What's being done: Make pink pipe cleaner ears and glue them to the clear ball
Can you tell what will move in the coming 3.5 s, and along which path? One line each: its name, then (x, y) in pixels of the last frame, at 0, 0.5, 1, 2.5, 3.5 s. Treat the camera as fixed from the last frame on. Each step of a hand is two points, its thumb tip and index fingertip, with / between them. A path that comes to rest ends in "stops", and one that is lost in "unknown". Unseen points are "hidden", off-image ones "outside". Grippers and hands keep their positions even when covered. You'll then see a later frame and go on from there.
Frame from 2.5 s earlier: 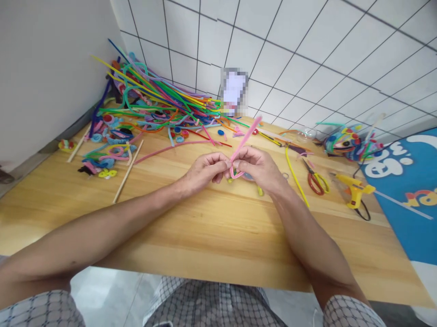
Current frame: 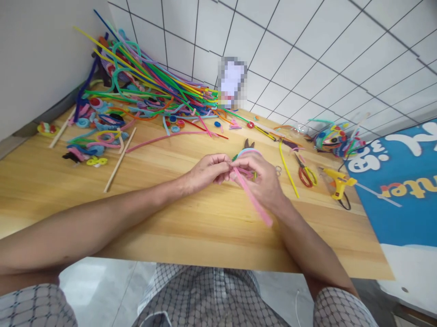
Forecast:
pink pipe cleaner with triangular loop: (236, 171) (240, 181) (236, 174) (246, 177) (258, 200)
yellow hot glue gun: (340, 181) (340, 181) (340, 181) (345, 170) (298, 174)
left hand: (234, 169)/(228, 174) (232, 183)/(229, 186) (233, 173)/(227, 177) (247, 175)/(236, 179) (251, 219)/(260, 203)
right hand: (231, 173)/(231, 170) (234, 166)/(242, 175) (270, 159)/(270, 162) (328, 175)/(328, 169) (291, 185)/(288, 184)

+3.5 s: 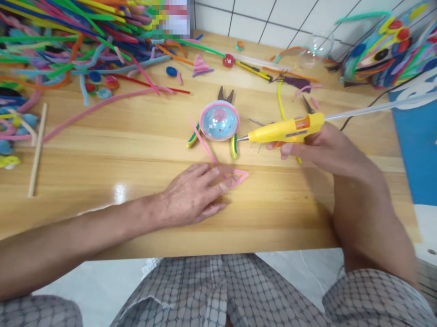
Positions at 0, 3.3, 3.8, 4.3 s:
pink pipe cleaner with triangular loop: (236, 176) (250, 160) stops
yellow hot glue gun: (290, 131) (295, 149) hidden hidden
left hand: (226, 201)/(239, 180) (247, 204)/(252, 173) (245, 203)/(255, 176) (245, 203)/(255, 177)
right hand: (276, 151)/(277, 149) (284, 157)/(289, 156) unknown

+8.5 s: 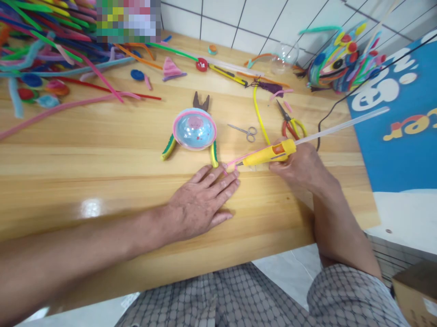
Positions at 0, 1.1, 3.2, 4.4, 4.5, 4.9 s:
pink pipe cleaner with triangular loop: (231, 166) (231, 166) (231, 165) (219, 141) (216, 134) (205, 115)
yellow hot glue gun: (274, 153) (276, 153) (345, 128) (362, 133) stops
left hand: (231, 212)/(237, 182) (231, 212)/(238, 182) (230, 206)/(238, 181) (228, 163)/(215, 171) (225, 156)/(212, 168) (221, 141)/(209, 155)
right hand: (274, 160)/(275, 159) (274, 161)/(278, 158) (326, 138)/(341, 138) (253, 141)/(252, 149) (250, 132)/(244, 139) (241, 114)/(226, 117)

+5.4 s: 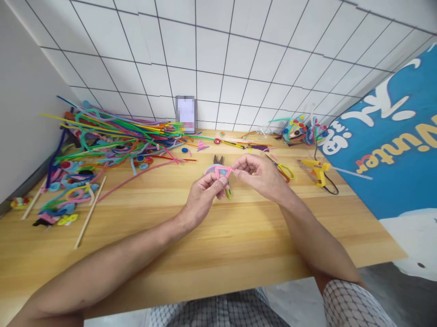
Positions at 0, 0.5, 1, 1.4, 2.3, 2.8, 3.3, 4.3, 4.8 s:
pink pipe cleaner with triangular loop: (223, 171) (222, 175) (221, 180) (211, 171) (219, 171) (222, 174) (223, 175) (224, 180) (224, 180)
left hand: (231, 177)/(227, 187) (231, 181)/(227, 187) (232, 185)/(226, 186) (224, 173)/(219, 175) (220, 169)/(218, 170) (223, 172)/(222, 173) (224, 175)/(224, 177) (222, 177)/(222, 183) (223, 178)/(221, 185)
right hand: (233, 172)/(232, 173) (228, 178)/(229, 178) (230, 179)/(228, 180) (224, 178)/(227, 180) (225, 171)/(225, 169) (221, 172)/(225, 167) (224, 174)/(225, 166) (224, 177)/(228, 173) (224, 179)/(228, 174)

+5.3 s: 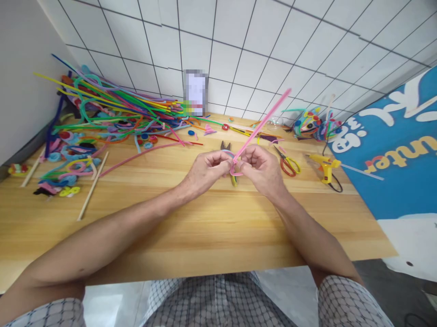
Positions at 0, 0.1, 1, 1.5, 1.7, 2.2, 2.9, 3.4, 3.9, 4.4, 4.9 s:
pink pipe cleaner with triangular loop: (236, 166) (235, 166) (236, 169) (238, 169) (238, 168) (237, 168) (238, 159) (235, 150) (248, 138) stops
solid pink pipe cleaner ear: (209, 129) (209, 129) (209, 129) (209, 129) (209, 129) (209, 129) (209, 129) (209, 129) (209, 129) (211, 130) (230, 136)
left hand: (235, 164)/(230, 171) (235, 165)/(231, 171) (233, 167)/(231, 172) (241, 164)/(233, 172) (238, 166)/(233, 171) (239, 162)/(232, 173) (239, 160)/(234, 164) (233, 146)/(229, 155) (200, 127)/(203, 128) (211, 131)/(210, 127) (232, 131)/(224, 135)
right hand: (236, 164)/(239, 161) (236, 164)/(240, 161) (239, 166)/(234, 167) (241, 162)/(236, 167) (237, 162)/(235, 164) (239, 162)/(237, 161) (233, 164)/(237, 154) (231, 164)/(235, 162) (248, 150)/(249, 152) (252, 148)/(248, 152) (252, 144)/(249, 152)

